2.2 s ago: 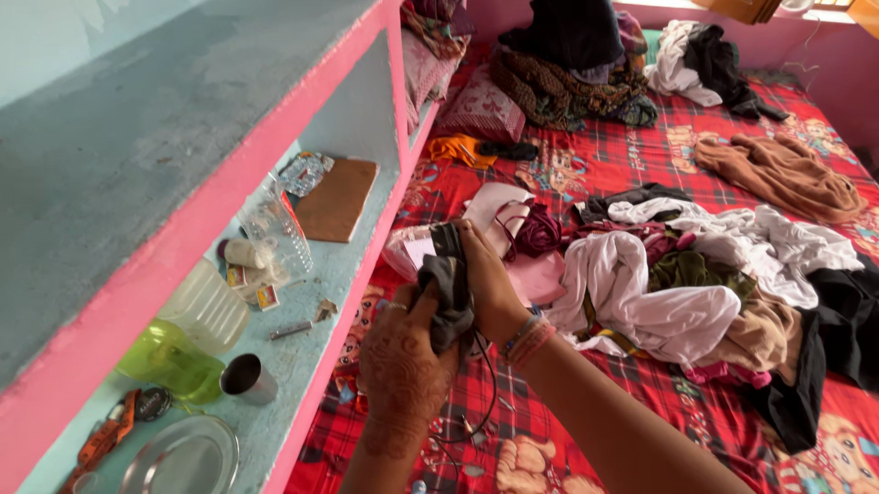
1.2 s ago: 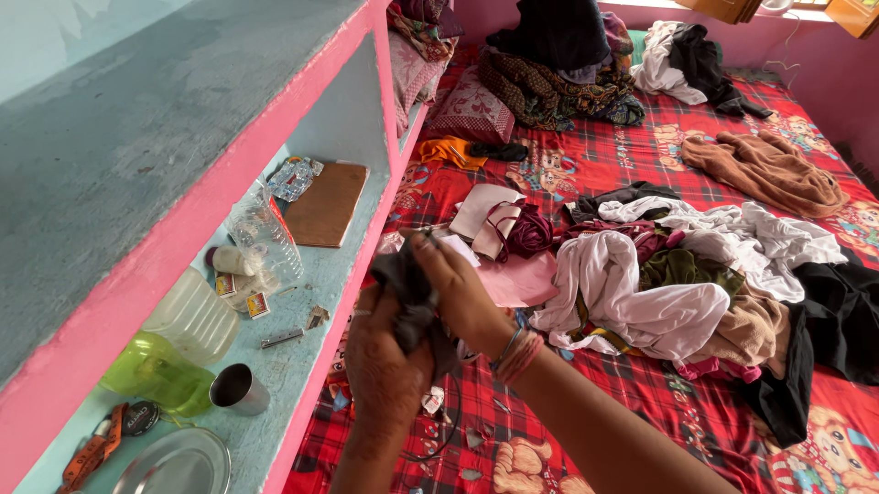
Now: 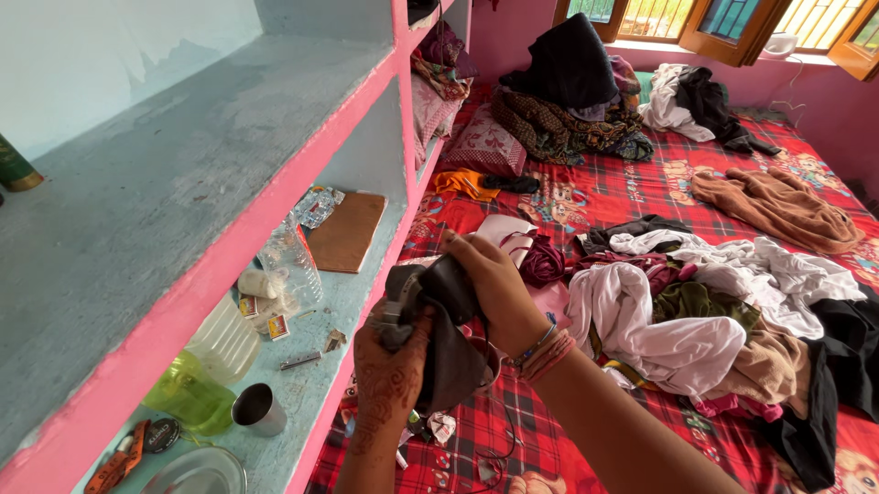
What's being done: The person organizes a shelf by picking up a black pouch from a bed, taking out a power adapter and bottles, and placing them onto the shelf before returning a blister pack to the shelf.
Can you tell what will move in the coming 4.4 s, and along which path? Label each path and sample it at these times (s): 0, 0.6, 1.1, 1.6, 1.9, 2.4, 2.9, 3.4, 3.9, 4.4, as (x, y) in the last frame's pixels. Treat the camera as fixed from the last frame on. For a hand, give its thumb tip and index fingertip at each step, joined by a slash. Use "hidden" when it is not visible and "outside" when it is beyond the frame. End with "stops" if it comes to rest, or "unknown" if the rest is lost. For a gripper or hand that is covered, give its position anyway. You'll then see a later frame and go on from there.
dark grey cloth: (433, 350) (442, 329) (418, 355) (457, 346) (442, 340) (439, 327) (445, 327) (405, 321) (464, 304) (459, 299)
black power adapter with cord: (448, 285) (452, 277) (455, 271) (472, 252) (476, 258) (475, 265) (488, 262) (555, 238) (471, 361) hidden
left hand: (428, 311)/(419, 303) (449, 301)/(414, 297) (414, 317)/(412, 313) (462, 313)/(442, 312) (448, 304)/(431, 297) (451, 289)/(436, 289) (455, 292)/(436, 284) (411, 296)/(397, 283) (462, 289)/(452, 264) (455, 287)/(451, 267)
right hand: (454, 235)/(440, 249) (457, 255)/(438, 274) (470, 230)/(448, 234) (495, 217)/(479, 225) (475, 269)/(479, 248) (476, 262)/(484, 243) (485, 263)/(489, 243) (554, 232)/(554, 218) (500, 275)/(488, 289) (480, 271)/(482, 272)

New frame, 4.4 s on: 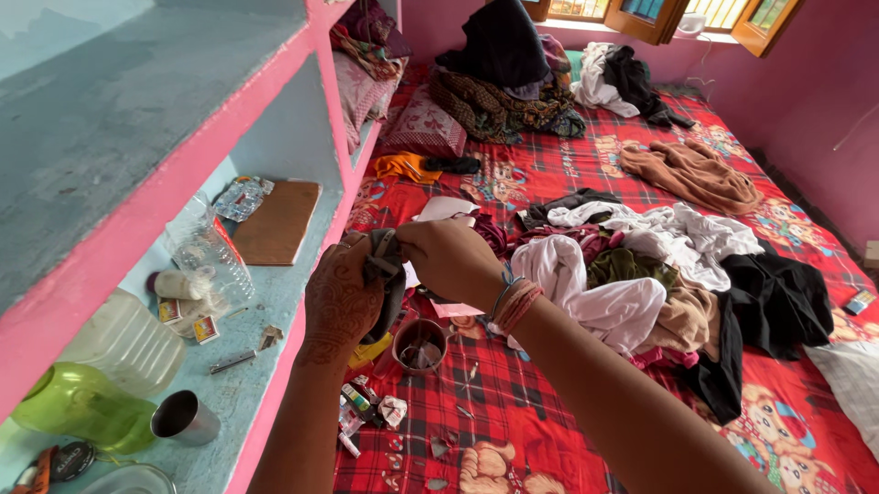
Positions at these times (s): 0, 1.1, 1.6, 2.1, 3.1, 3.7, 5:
dark grey cloth: (386, 279) (396, 286) (412, 273) (416, 277) (427, 289) (417, 291) (404, 293)
black power adapter with cord: hidden hidden (458, 329) (508, 347) (497, 389) (471, 389) (436, 396)
left hand: (381, 266)/(375, 246) (396, 270)/(389, 254) (407, 263)/(409, 243) (411, 272)/(409, 251) (425, 279)/(421, 261) (412, 281)/(405, 266) (398, 297)/(399, 282)
right hand: (404, 247)/(407, 249) (459, 239)/(459, 249) (454, 243)/(456, 251) (451, 247)/(453, 252) (439, 241)/(459, 272) (443, 238)/(465, 276) (443, 251)/(461, 226)

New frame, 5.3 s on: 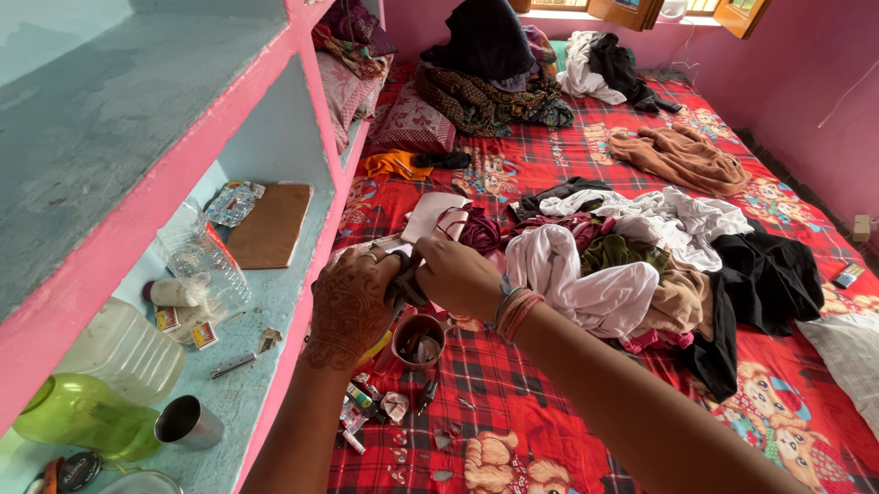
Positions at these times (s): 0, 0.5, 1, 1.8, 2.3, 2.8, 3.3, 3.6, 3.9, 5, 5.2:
dark grey cloth: (405, 279) (386, 278) (367, 305) (356, 275) (372, 300) (360, 309) (427, 362) (406, 390) (397, 391) (440, 389) (434, 412)
black power adapter with cord: (427, 394) (434, 398) (433, 393) (421, 394) (431, 396) (447, 384) (456, 354) (455, 355) (462, 344) (502, 339) (509, 338)
left hand: (398, 285)/(399, 263) (390, 287)/(377, 265) (363, 282)/(343, 258) (353, 279)/(334, 255) (351, 263)/(353, 260) (343, 279)/(347, 275) (436, 329)/(414, 315) (435, 354)/(411, 342) (437, 357)/(437, 336) (429, 380)/(434, 366) (422, 358)/(429, 359)
right hand: (419, 267)/(426, 262) (448, 276)/(444, 274) (443, 251)/(426, 252) (418, 261)/(397, 258) (404, 262)/(412, 286) (448, 283)/(446, 295) (497, 310)/(492, 303) (500, 332)/(497, 319) (487, 333)/(480, 306) (509, 369)/(504, 345) (515, 340)/(513, 342)

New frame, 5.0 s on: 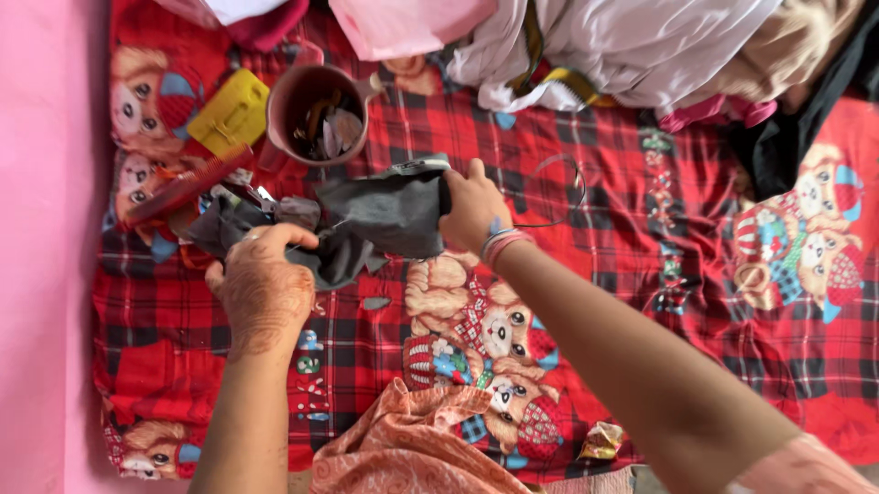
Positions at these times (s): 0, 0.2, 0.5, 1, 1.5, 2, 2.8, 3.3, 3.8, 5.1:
dark grey cloth: (360, 224) (352, 255) stops
black power adapter with cord: (433, 192) (447, 193) (350, 81) hidden hidden hidden hidden hidden hidden hidden
left hand: (294, 266)/(303, 240) (252, 248)/(272, 245) (306, 253)/(286, 182) outside unknown
right hand: (453, 221)/(449, 179) (461, 188)/(461, 184) (300, 129)/(366, 27) unknown

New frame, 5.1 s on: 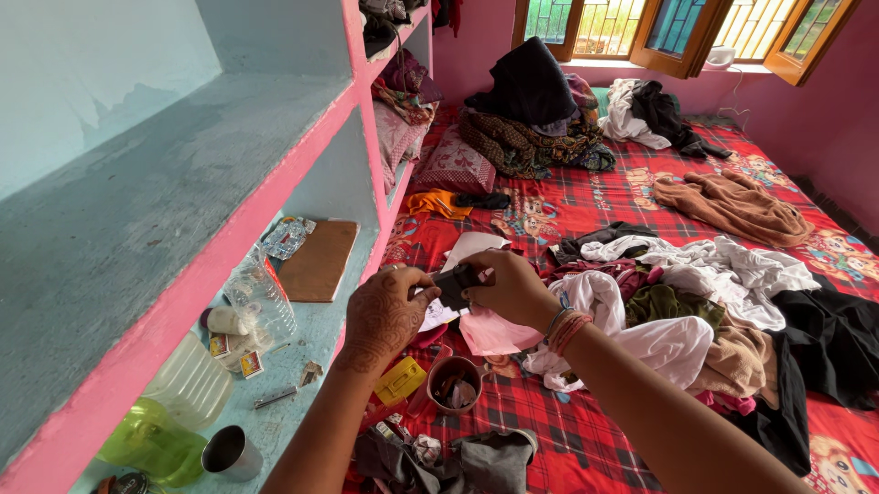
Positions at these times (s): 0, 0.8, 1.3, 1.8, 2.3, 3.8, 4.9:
black power adapter with cord: (455, 285) (435, 322) (418, 319) (417, 287) (441, 267) (427, 325) (422, 271)
left hand: (439, 292)/(427, 284) (435, 291)/(430, 286) (410, 283)/(414, 281) (408, 306)/(410, 303) (438, 315)/(440, 316) (432, 312)/(424, 296) (430, 309)/(431, 308)
right hand: (472, 295)/(463, 267) (458, 323)/(442, 299) (446, 322)/(423, 280) (441, 296)/(433, 263) (456, 276)/(455, 252) (447, 325)/(427, 305) (442, 283)/(438, 252)

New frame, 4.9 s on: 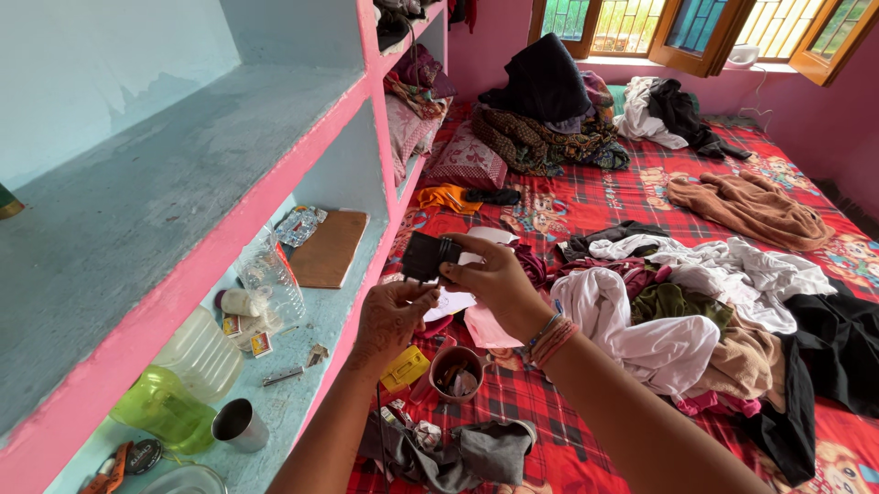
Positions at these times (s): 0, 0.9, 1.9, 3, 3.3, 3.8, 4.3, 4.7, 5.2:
black power adapter with cord: (429, 257) (451, 264) (447, 298) (437, 294) (445, 278) (463, 269) (469, 285) (460, 313) (439, 314)
left hand: (435, 294)/(436, 294) (443, 297)/(428, 297) (454, 298)/(434, 280) (427, 302)/(432, 306) (443, 312)/(443, 319) (456, 316)/(453, 316) (453, 307)/(449, 303) (447, 295)/(441, 285) (430, 281)/(434, 276)
right hand: (447, 268)/(445, 239) (463, 277)/(460, 252) (459, 303)/(446, 288) (455, 302)/(438, 272) (463, 286)/(455, 260) (477, 278)/(473, 253) (479, 299)/(470, 260) (477, 322)/(450, 287) (466, 321)/(445, 277)

